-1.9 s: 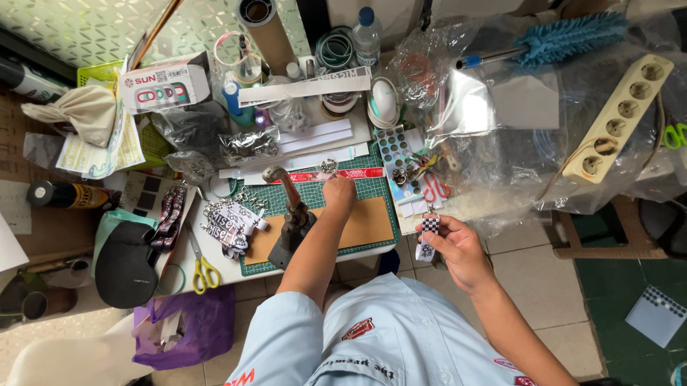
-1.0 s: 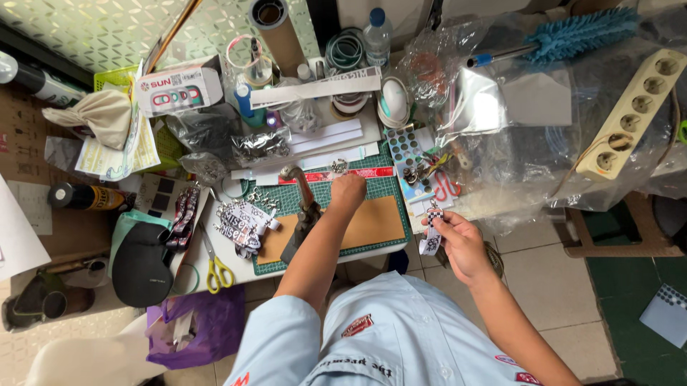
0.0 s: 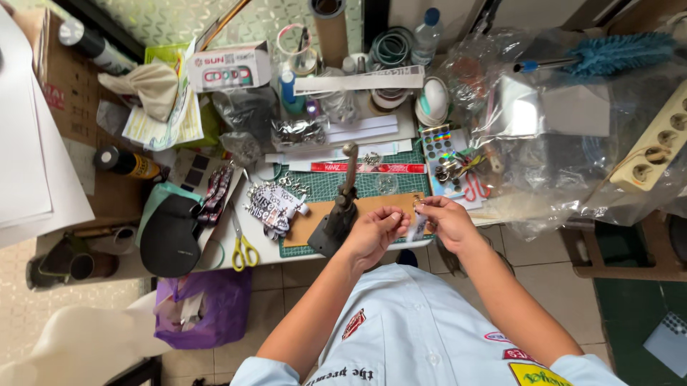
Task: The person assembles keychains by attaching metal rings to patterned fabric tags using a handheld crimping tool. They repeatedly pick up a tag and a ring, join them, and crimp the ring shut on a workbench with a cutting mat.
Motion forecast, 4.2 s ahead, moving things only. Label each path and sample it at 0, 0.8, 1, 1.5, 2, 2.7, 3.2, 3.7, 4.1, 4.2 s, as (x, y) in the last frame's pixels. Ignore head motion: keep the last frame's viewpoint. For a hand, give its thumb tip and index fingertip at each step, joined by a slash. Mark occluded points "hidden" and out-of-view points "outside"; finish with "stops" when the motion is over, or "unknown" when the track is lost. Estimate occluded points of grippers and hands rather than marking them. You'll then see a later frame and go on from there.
black-and-white patterned fabric tag with metal clasp: (418, 220) (404, 222) (406, 233) (406, 231) (410, 231) (424, 296) (421, 299) (398, 227) (414, 217) (412, 218)
left hand: (397, 215)/(402, 214) (397, 225)/(399, 219) (399, 225)/(401, 219) (396, 227)/(398, 221) (404, 232)/(404, 228) (411, 309)/(417, 304) (413, 301)/(411, 297) (383, 220)/(380, 211) (322, 139)/(320, 136) (349, 152)/(354, 145)
right hand: (423, 205)/(423, 200) (410, 226)/(410, 213) (409, 229)/(409, 216) (411, 231)/(409, 218) (418, 234)/(419, 224) (430, 299)/(440, 297) (432, 300)/(441, 298) (415, 223)/(412, 210) (422, 207)/(422, 198) (420, 214)/(420, 205)

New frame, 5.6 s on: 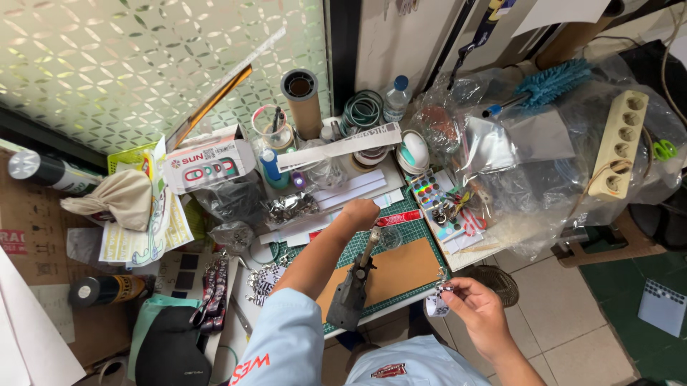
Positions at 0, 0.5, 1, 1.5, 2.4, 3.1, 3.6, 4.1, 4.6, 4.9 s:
black-and-white patterned fabric tag with metal clasp: (438, 299) (435, 302) (424, 321) (462, 330) (478, 328) (472, 332) (458, 313) (406, 322) (400, 292) (420, 212)
left hand: (371, 221)/(371, 219) (330, 211)/(329, 203) (402, 320)/(404, 308) (447, 333)/(446, 312) (465, 329)/(464, 312) (457, 341)/(471, 336) (438, 339)/(447, 323) (401, 330)/(399, 326) (381, 307)/(382, 294) (395, 216)/(400, 204)
right hand: (449, 297)/(445, 286) (449, 297)/(445, 290) (429, 316)/(429, 315) (468, 332)/(471, 331) (478, 318)/(482, 316) (467, 325)/(472, 319) (462, 318)/(470, 318) (417, 347)/(397, 299) (394, 295)/(391, 287) (410, 217)/(406, 206)

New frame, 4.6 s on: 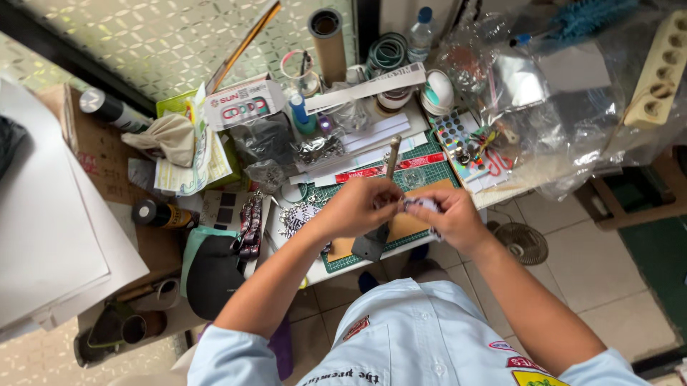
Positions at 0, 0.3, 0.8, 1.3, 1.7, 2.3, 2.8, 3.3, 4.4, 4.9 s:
black-and-white patterned fabric tag with metal clasp: (419, 204) (439, 123) (385, 175) (386, 191) (387, 204) (388, 222) stops
dark metal hand press with lever: (376, 229) (376, 229) (376, 229) (376, 229) (376, 229) (376, 229) (376, 229) (392, 211) (372, 225) (370, 231)
left hand: (400, 210)/(401, 201) (414, 125)/(419, 114) (380, 175)/(386, 164) (376, 204)/(378, 194) (372, 211)/(378, 206) (378, 215)/(377, 204) (365, 193)/(363, 195) (386, 189)/(367, 189) (361, 253)/(362, 222) (368, 251)/(361, 261)
right hand: (414, 211)/(411, 206) (429, 129)/(426, 121) (373, 169)/(376, 176) (375, 204)/(374, 201) (375, 208)/(374, 208) (377, 224)/(380, 213) stops

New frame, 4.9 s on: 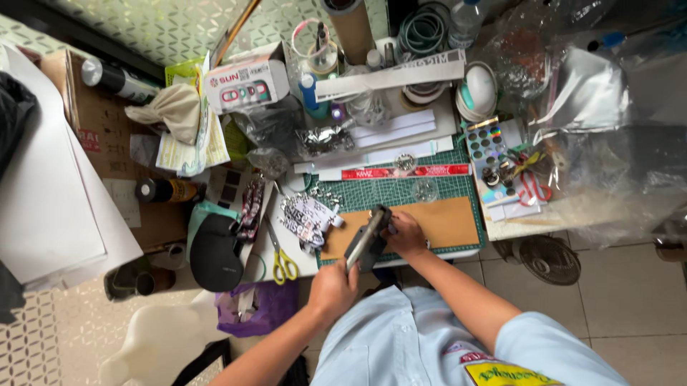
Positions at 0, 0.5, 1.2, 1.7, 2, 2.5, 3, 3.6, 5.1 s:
black-and-white patterned fabric tag with metal clasp: (391, 227) (399, 228) (411, 229) (477, 297) (456, 294) (373, 332) (274, 366) (269, 238) (246, 218)
dark metal hand press with lever: (370, 234) (376, 235) (370, 253) (374, 227) stops
left hand: (357, 264)/(349, 272) (363, 266)/(352, 273) (408, 184)/(403, 182) (448, 269)/(453, 251) (429, 293)/(432, 280) (373, 335)/(362, 335) (287, 359)/(278, 377) (239, 250)/(235, 245) (290, 206)/(291, 200)
right hand: (382, 228)/(382, 216) (382, 224)/(381, 211) (397, 212)/(396, 210) (475, 273)/(465, 264) (449, 280)/(446, 273) (393, 310)/(384, 301) (313, 319)/(299, 334) (314, 223)/(314, 220) (343, 244)/(345, 242)

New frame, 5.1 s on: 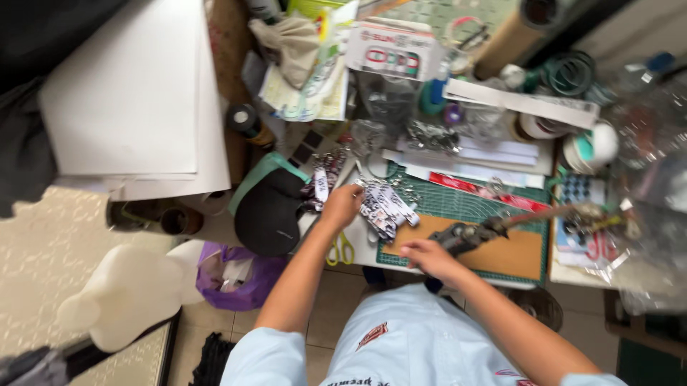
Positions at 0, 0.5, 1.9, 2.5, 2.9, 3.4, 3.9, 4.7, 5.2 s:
black-and-white patterned fabric tag with metal clasp: hidden (394, 191) (576, 257) (544, 262) (557, 264) (570, 257) (581, 246) (587, 249) (586, 248)
left hand: (362, 190)/(362, 185) (418, 209)/(418, 205) (574, 261)/(565, 246) (513, 235)/(506, 228) (496, 209)/(493, 211) (517, 222)/(513, 221) (576, 247)/(578, 238) (583, 243)/(583, 236) (585, 246)/(586, 240)
right hand: (402, 245)/(398, 243) (512, 283)/(501, 276) (588, 277)/(599, 255) (555, 254)/(549, 250) (571, 259)/(564, 256) (589, 253)/(579, 248) (590, 240)/(584, 230) stops

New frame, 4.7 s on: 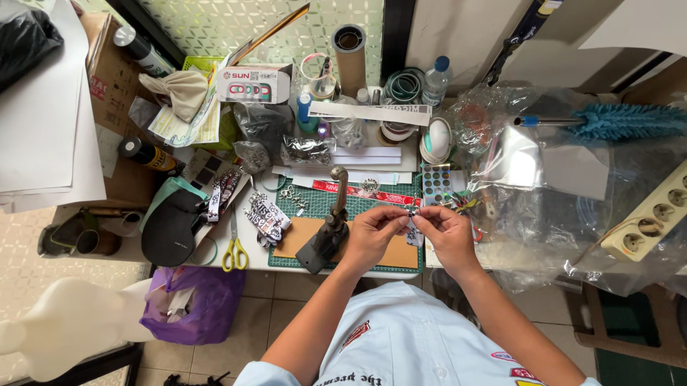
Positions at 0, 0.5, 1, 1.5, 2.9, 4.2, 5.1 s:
black-and-white patterned fabric tag with metal clasp: (413, 225) (412, 225) (409, 228) (413, 233) (417, 222) (396, 237) (376, 233)
left hand: (403, 219)/(406, 214) (406, 221)/(407, 216) (401, 222)/(401, 217) (406, 228)/(401, 212) (283, 175)/(285, 174) (373, 197)/(376, 199) (362, 244)/(371, 242)
right hand: (418, 220)/(416, 212) (417, 221)/(415, 213) (413, 223)/(409, 218) (417, 228)/(418, 221) (424, 222)/(416, 216) (405, 245)/(404, 234) (385, 251)/(376, 244)

